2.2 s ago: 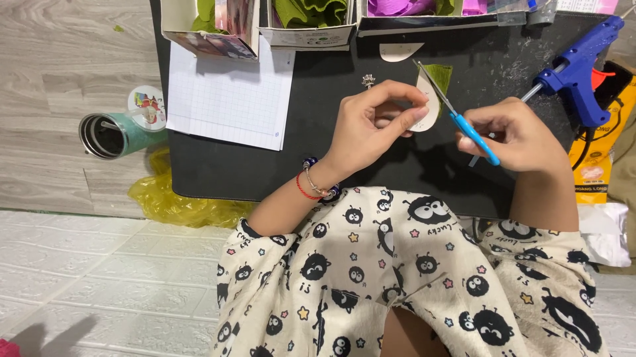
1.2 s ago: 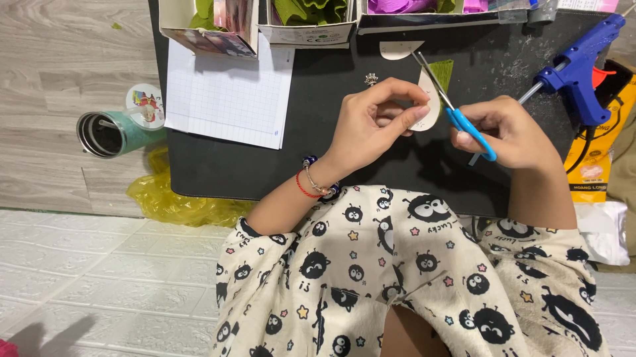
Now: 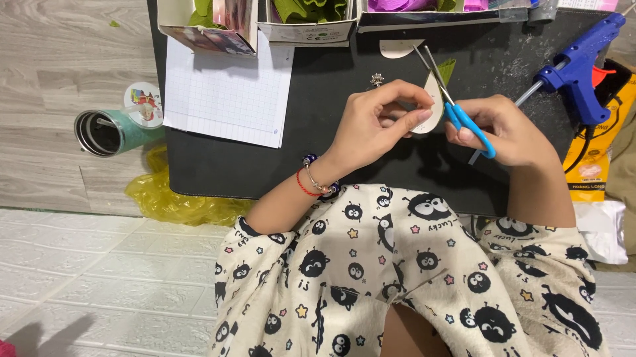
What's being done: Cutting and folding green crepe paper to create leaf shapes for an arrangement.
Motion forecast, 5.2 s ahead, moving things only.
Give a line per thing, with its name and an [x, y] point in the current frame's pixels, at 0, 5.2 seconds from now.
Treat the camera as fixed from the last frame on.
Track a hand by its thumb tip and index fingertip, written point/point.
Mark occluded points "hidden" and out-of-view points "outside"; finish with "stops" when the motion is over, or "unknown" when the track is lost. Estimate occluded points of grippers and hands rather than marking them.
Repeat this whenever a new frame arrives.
blue-handled scissors: [450, 106] [506, 107]
white half-leaf template: [430, 105] [423, 135]
green crepe paper leaf: [443, 79] [83, 177]
left hand: [427, 119]/[428, 106] [93, 137]/[69, 131]

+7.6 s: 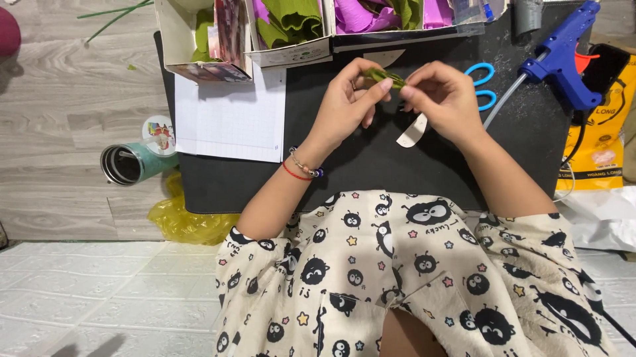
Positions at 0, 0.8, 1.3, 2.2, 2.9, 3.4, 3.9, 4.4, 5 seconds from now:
green crepe paper leaf: [388, 78] [396, 91] [399, 96] [403, 95] [401, 92] [397, 92] [401, 96] stops
left hand: [385, 85]/[384, 74] [401, 103]/[388, 83] [392, 97]/[399, 82] [399, 103]/[400, 64] [392, 102]/[388, 78] [387, 94]/[385, 87] stops
right hand: [406, 94]/[411, 89] [406, 103]/[415, 109] [403, 108]/[401, 107] [412, 99]/[412, 100] [415, 96]/[421, 92] [416, 94]/[428, 61] [407, 99]/[408, 91] [409, 102]/[414, 93] [409, 101]/[414, 89]

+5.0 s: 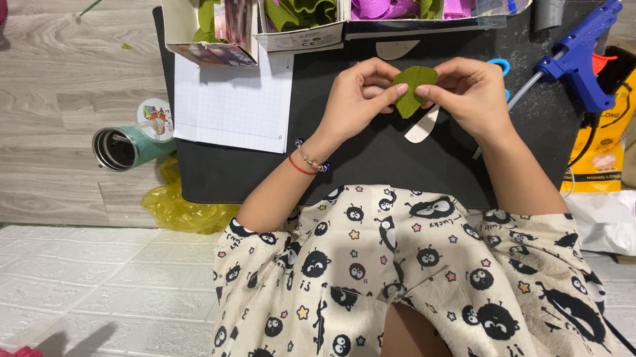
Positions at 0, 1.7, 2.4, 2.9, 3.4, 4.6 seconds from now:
short pleated green crepe paper strip: [301, 13] [301, 13] [301, 13] [301, 13] [297, 7] [397, 123]
left hand: [402, 90]/[399, 82] outside outside outside outside [404, 107]/[401, 90]
right hand: [421, 93]/[427, 81] [428, 77]/[437, 70] [428, 76]/[437, 70] [429, 79]/[437, 73] [428, 87]/[435, 80] [402, 116]/[413, 87]

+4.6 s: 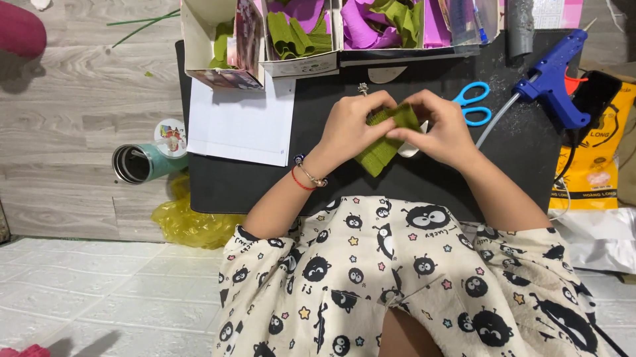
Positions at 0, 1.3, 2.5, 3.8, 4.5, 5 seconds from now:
short pleated green crepe paper strip: [389, 137] [392, 124] [291, 25] [305, 34] stops
long green crepe paper strip: [296, 40] [275, 21] [248, 132] [502, 31] [399, 116] [400, 124]
left hand: [395, 123]/[392, 108] [278, 14]/[273, 9] [218, 109]/[220, 100] [475, 196]/[473, 169] [403, 123]/[395, 112] [378, 111]/[365, 140]
right hand: [394, 132]/[404, 106] [406, 122]/[411, 115] [283, 51]/[292, 7] [564, 4]/outside [418, 114]/[445, 107] [430, 117]/[415, 110]

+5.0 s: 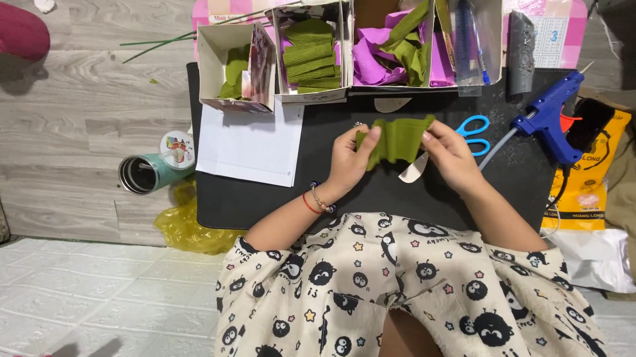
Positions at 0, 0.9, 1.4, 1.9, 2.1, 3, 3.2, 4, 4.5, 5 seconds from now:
long green crepe paper strip: [397, 140] [407, 130] [412, 120] [415, 111] [410, 109] [361, 145] [362, 146] [387, 178] [373, 171] [373, 179]
left hand: [377, 128]/[364, 154] [324, 103]/[325, 130] [327, 94]/[320, 119] [284, 82]/[285, 111] [261, 83]/[271, 103] [222, 148]/[230, 175] [226, 149]/[235, 175] [422, 153]/[421, 125] [404, 134]/[408, 129] [401, 147]/[403, 128]
right hand: [426, 134]/[411, 127] [475, 109]/[473, 120] [510, 103]/[496, 124] [564, 102]/[537, 115] [569, 98]/[544, 115] [484, 98]/[477, 120] [483, 100]/[478, 123] [435, 136]/[431, 134] [443, 129]/[451, 123] [424, 138]/[424, 138]

